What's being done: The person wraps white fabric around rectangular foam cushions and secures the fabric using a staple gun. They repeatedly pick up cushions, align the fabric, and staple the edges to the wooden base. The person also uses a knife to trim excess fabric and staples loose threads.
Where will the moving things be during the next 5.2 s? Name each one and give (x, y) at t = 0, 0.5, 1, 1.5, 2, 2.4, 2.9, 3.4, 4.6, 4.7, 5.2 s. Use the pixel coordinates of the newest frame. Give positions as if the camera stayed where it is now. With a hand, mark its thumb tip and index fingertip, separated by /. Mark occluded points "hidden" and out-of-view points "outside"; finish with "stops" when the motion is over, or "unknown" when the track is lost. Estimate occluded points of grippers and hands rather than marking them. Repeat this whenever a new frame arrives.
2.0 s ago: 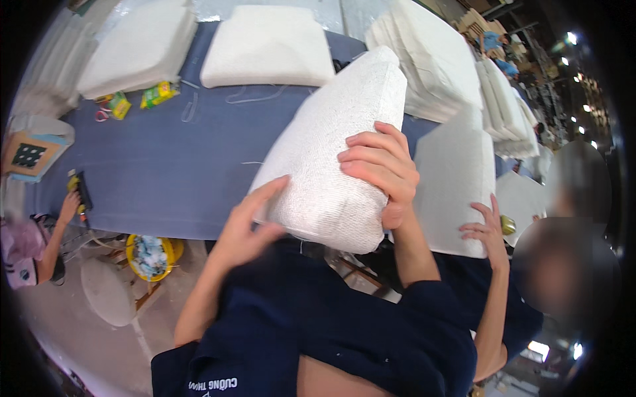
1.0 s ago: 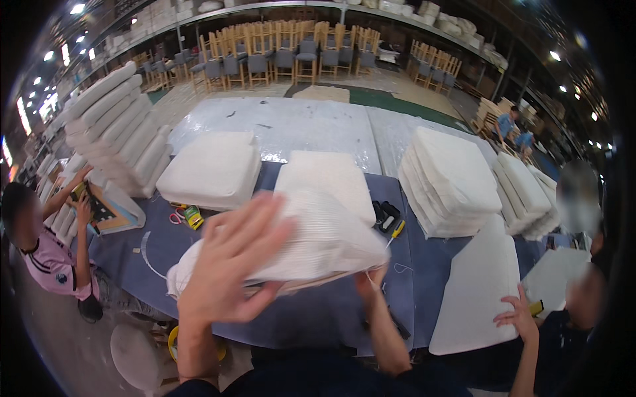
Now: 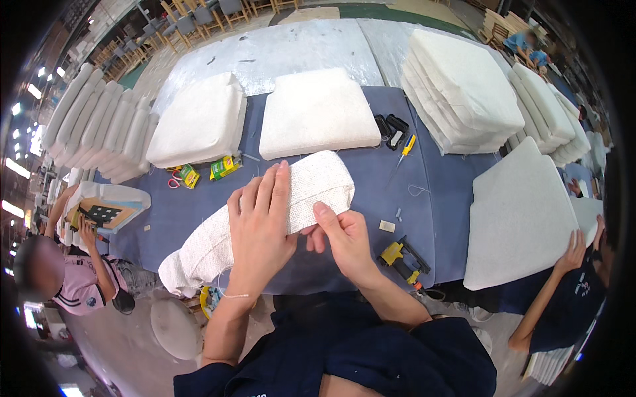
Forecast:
white fabric-covered seat cushion with wooden base: (260, 218) (254, 214) (252, 204) (251, 218) (249, 220) (245, 227) (256, 228) (249, 228) (251, 218) (252, 217) (247, 206)
yellow and black staple gun: (403, 261) (403, 261) (403, 261) (399, 259) (375, 207) (335, 170) (334, 164) (293, 209) (299, 185) (300, 186) (271, 209)
left hand: (289, 223)/(285, 167) (294, 208)/(291, 153) (312, 158)/(303, 116) (289, 138)/(277, 109) (295, 148)/(285, 107) (293, 156)/(289, 109) (286, 151)/(284, 110) (256, 139)/(260, 113) (260, 172)/(273, 122) (261, 174)/(274, 123) (221, 152)/(225, 132)
right hand: (319, 206)/(306, 232) (320, 190)/(315, 212) (323, 171)/(320, 191) (389, 274)/(404, 251) (363, 220)/(365, 206) (319, 179)/(325, 173) (320, 179)/(326, 166) (288, 213)/(293, 197) (289, 204)/(294, 182) (289, 206)/(294, 181) (266, 223)/(269, 203)

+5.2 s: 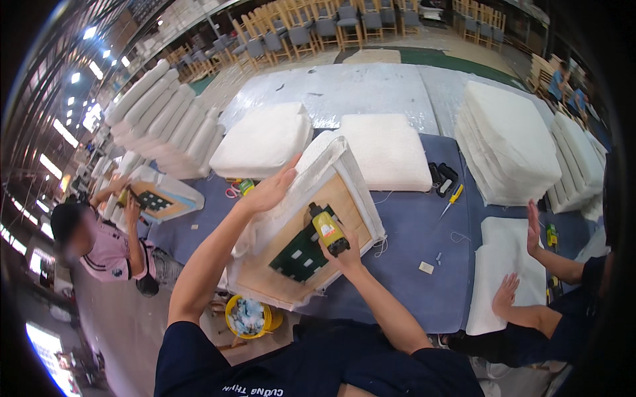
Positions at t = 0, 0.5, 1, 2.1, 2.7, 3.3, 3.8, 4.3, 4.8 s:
white fabric-covered seat cushion with wooden base: (306, 223) (305, 223) (308, 229) (302, 230) (303, 234) (294, 227) (295, 230) (300, 225) (291, 229)
yellow and black staple gun: (328, 229) (341, 206) (334, 220) (326, 217) (318, 237) (304, 253) (306, 235) (300, 249) (309, 259)
left hand: (293, 171)/(297, 155) (303, 193)/(307, 158) (308, 209)/(315, 165) (294, 212)/(295, 175) (290, 225)/(298, 177) (272, 208)/(267, 186) (281, 232)/(281, 190) (279, 245)/(287, 190) (261, 224)/(262, 201)
right hand: (318, 243)/(325, 225) (329, 228)/(336, 217) (329, 239)/(334, 216) (319, 230)/(324, 224) (312, 248)/(315, 237) (302, 266)/(305, 253) (308, 254)/(311, 235) (304, 266)/(304, 246) (311, 272)/(311, 257)

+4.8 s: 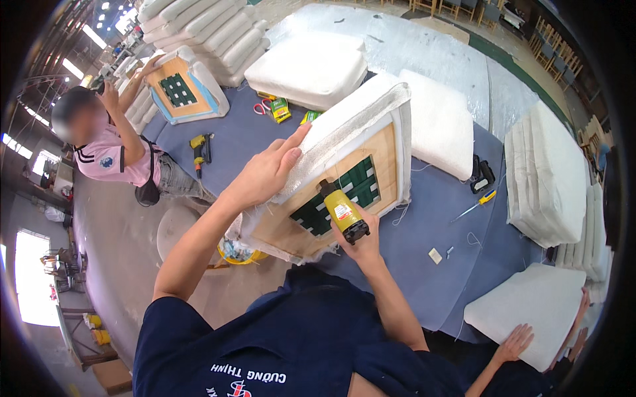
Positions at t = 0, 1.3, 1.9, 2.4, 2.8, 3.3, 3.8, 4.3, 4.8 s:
white fabric-covered seat cushion with wooden base: (330, 169) (324, 171) (328, 171) (333, 185) (396, 205) (386, 183) (389, 177) (399, 175) (409, 195)
yellow and black staple gun: (343, 211) (323, 214) (307, 221) (414, 282) stops
small beige rectangular block: (435, 256) (435, 256) (435, 256) (435, 256) (435, 256) (435, 256) (437, 244) (355, 223) (365, 209)
left hand: (297, 153)/(305, 126) (283, 182)/(293, 145) (283, 200)/(295, 147) (274, 245)/(282, 181) (351, 271)/(385, 176) (338, 235)/(355, 164) (344, 226)/(354, 166) (349, 232)/(375, 186) (376, 238)/(368, 216)
right hand: (333, 223)/(338, 207) (317, 228)/(323, 208) (309, 232)/(314, 211) (371, 264)/(392, 237) (416, 216)/(420, 185) (376, 254)/(362, 267) (432, 247)/(439, 245) (364, 229)/(363, 218) (389, 251)/(384, 249)

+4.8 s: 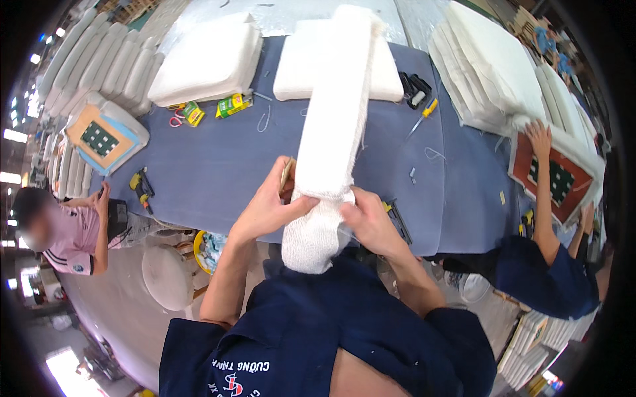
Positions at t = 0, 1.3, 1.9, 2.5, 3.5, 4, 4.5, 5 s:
white fabric-covered seat cushion with wooden base: (333, 139) (300, 119) (309, 118) (306, 112) (302, 106) (295, 108) (290, 107) (282, 110)
yellow and black staple gun: (396, 220) (396, 220) (396, 220) (396, 220) (396, 220) (388, 219) (365, 193) (284, 206)
small beige rectangular block: (287, 174) (252, 192) (272, 181) (269, 175) hidden hidden hidden hidden
left hand: (318, 196)/(301, 177) (266, 208)/(271, 176) (286, 206)/(266, 179) (283, 197)/(265, 172) (252, 160)/(226, 109) (238, 153)/(214, 109) (243, 152)/(218, 106) (248, 157)/(224, 107)
right hand: (334, 205)/(333, 203) (309, 174)/(299, 174) (314, 178)/(303, 174) (306, 178)/(295, 171) (264, 164)/(264, 167) (373, 232)/(384, 220) (351, 203)/(355, 185) (294, 207)/(288, 179)

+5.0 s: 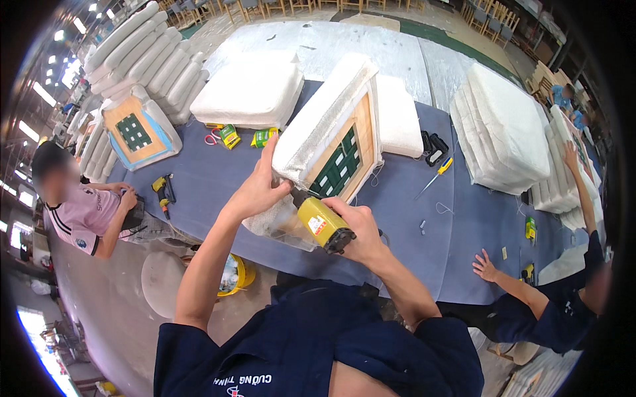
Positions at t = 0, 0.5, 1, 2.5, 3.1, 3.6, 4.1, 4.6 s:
white fabric-covered seat cushion with wooden base: (323, 149) (328, 152) (337, 160) (363, 185) (368, 181) (393, 178) (382, 178) (385, 180)
yellow and black staple gun: (323, 221) (321, 214) (398, 253) (404, 261) stops
left hand: (286, 183)/(274, 135) (290, 186)/(277, 140) (270, 212)/(279, 198) (359, 286)/(355, 227) (342, 273)/(348, 223) (352, 275)/(363, 227) (354, 286)/(364, 234) (359, 286)/(373, 243)
right hand: (321, 232)/(322, 206) (320, 230)/(323, 208) (384, 251)/(391, 244) (380, 244)/(371, 243) (401, 255)/(395, 255) (388, 312)/(383, 317) (408, 244)/(387, 243) (391, 238)/(372, 232)

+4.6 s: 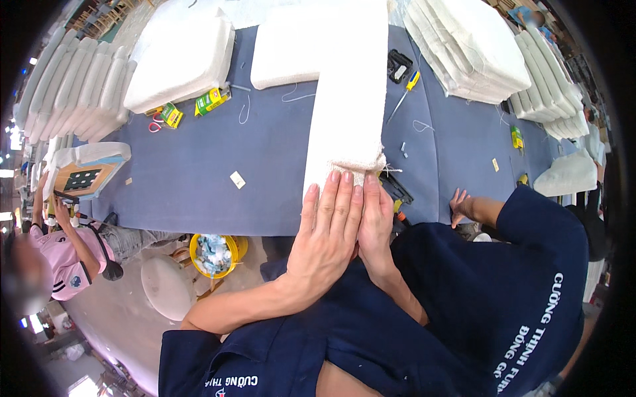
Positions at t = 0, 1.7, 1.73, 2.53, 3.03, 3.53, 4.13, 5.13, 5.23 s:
white fabric-covered seat cushion with wooden base: (348, 109) (218, 77) (218, 76) (226, 81) (240, 82) (231, 81) (225, 80) (235, 85) (248, 83)
yellow and black staple gun: (396, 191) (396, 191) (396, 191) (388, 189) (370, 198) (316, 181) (231, 140) (286, 161) (333, 178)
left hand: (350, 241)/(353, 188) (186, 149)/(196, 119) (187, 150)/(196, 120) (178, 145)/(183, 114) (184, 143)/(190, 113) (180, 145)/(183, 115) (188, 148)/(187, 114) (187, 156)/(182, 115) (189, 154)/(185, 114)
right hand: (373, 177)/(348, 174) (224, 133)/(219, 128) (223, 132)/(218, 127) (365, 190)/(389, 169) (363, 205)/(375, 177) (308, 188)/(324, 176) (233, 161)/(238, 133) (288, 171)/(298, 161) (326, 174)/(339, 162)

